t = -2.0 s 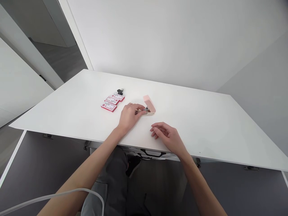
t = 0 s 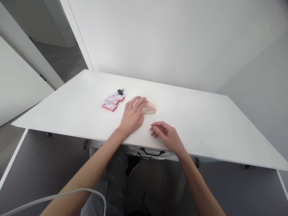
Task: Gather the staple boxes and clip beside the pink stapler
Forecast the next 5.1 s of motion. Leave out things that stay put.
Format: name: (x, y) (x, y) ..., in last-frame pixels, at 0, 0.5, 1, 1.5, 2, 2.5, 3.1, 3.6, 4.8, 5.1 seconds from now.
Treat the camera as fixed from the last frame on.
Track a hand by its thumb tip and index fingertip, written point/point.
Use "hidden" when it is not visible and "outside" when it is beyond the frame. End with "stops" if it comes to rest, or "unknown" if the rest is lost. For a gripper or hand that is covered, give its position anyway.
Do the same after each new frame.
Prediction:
pink stapler: (148, 107) (146, 108) (146, 108) (146, 108) (149, 105) (161, 104) stops
red and white staple box: (109, 106) (109, 106) (109, 107) (112, 110) (121, 114) (144, 107) (158, 102) (163, 100) stops
red and white staple box: (112, 100) (112, 100) (112, 100) (112, 100) (112, 100) (112, 100) (112, 100) (112, 100) (150, 99) (158, 100)
left hand: (138, 113)/(149, 101) (137, 114)/(146, 103) (115, 109)/(103, 98) (118, 113)/(109, 104) (125, 119)/(120, 107) (144, 118)/(141, 106) (153, 115)/(154, 103) (136, 101)/(136, 93) (148, 109)/(148, 97) (154, 113)/(155, 100)
right hand: (154, 127)/(151, 127) (154, 127)/(151, 127) (154, 129)/(151, 129) (158, 123)/(157, 115) (153, 112)/(156, 109) (158, 109)/(163, 101) (158, 106)/(160, 102) (165, 99)/(163, 103) stops

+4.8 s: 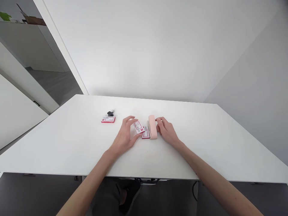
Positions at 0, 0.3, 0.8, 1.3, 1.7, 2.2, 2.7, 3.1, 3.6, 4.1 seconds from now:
red and white staple box: (139, 127) (145, 130) (145, 137) stops
red and white staple box: (108, 119) (108, 119) (109, 119) (110, 119) (119, 114) (143, 127) (145, 129) stops
left hand: (140, 134)/(138, 121) (147, 136)/(146, 123) (124, 122)/(119, 115) (117, 121)/(106, 115) (124, 120)/(114, 111) (142, 135)/(141, 121) (145, 138)/(143, 120) (142, 130)/(140, 122) (142, 130)/(141, 122) (136, 126)/(137, 123)
right hand: (158, 119)/(155, 124) (157, 120)/(155, 124) (156, 121)/(154, 125) (156, 121)/(154, 126) (156, 121)/(154, 125) (154, 121)/(153, 126) stops

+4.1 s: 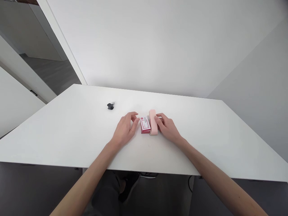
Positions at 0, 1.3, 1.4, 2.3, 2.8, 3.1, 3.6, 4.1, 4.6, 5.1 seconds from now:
black binder clip: (111, 106) (111, 106) (111, 106) (113, 106) (124, 109) (137, 114) (144, 116) stops
left hand: (137, 119)/(138, 116) (138, 124)/(141, 113) (138, 124)/(140, 113) (117, 113)/(114, 102) (122, 115)/(126, 109) (131, 121)/(139, 114) (133, 126)/(141, 112) (132, 125)/(140, 112) (119, 124)/(124, 116) (92, 128)/(92, 121)
right hand: (156, 116)/(154, 121) (155, 117)/(154, 120) (155, 117)/(154, 120) (156, 117)/(155, 121) (156, 117)/(154, 121) (156, 117)/(154, 121) (156, 117)/(154, 120) (156, 117)/(154, 120) (163, 115)/(160, 118) (116, 145)/(113, 130)

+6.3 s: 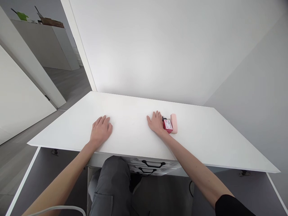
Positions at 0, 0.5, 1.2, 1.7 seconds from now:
pink stapler: (174, 123) (197, 127) (210, 130) (211, 129)
red and white staple box: (168, 132) (191, 136) (204, 140) (204, 139)
red and white staple box: (168, 130) (191, 134) (204, 138) (204, 137)
red and white staple box: (168, 124) (191, 129) (204, 132) (206, 132)
black binder clip: (164, 119) (185, 122) (196, 125) (197, 126)
right hand: (148, 117)/(154, 113) (169, 119)/(173, 115) (182, 121)/(184, 117) (179, 131)/(180, 124)

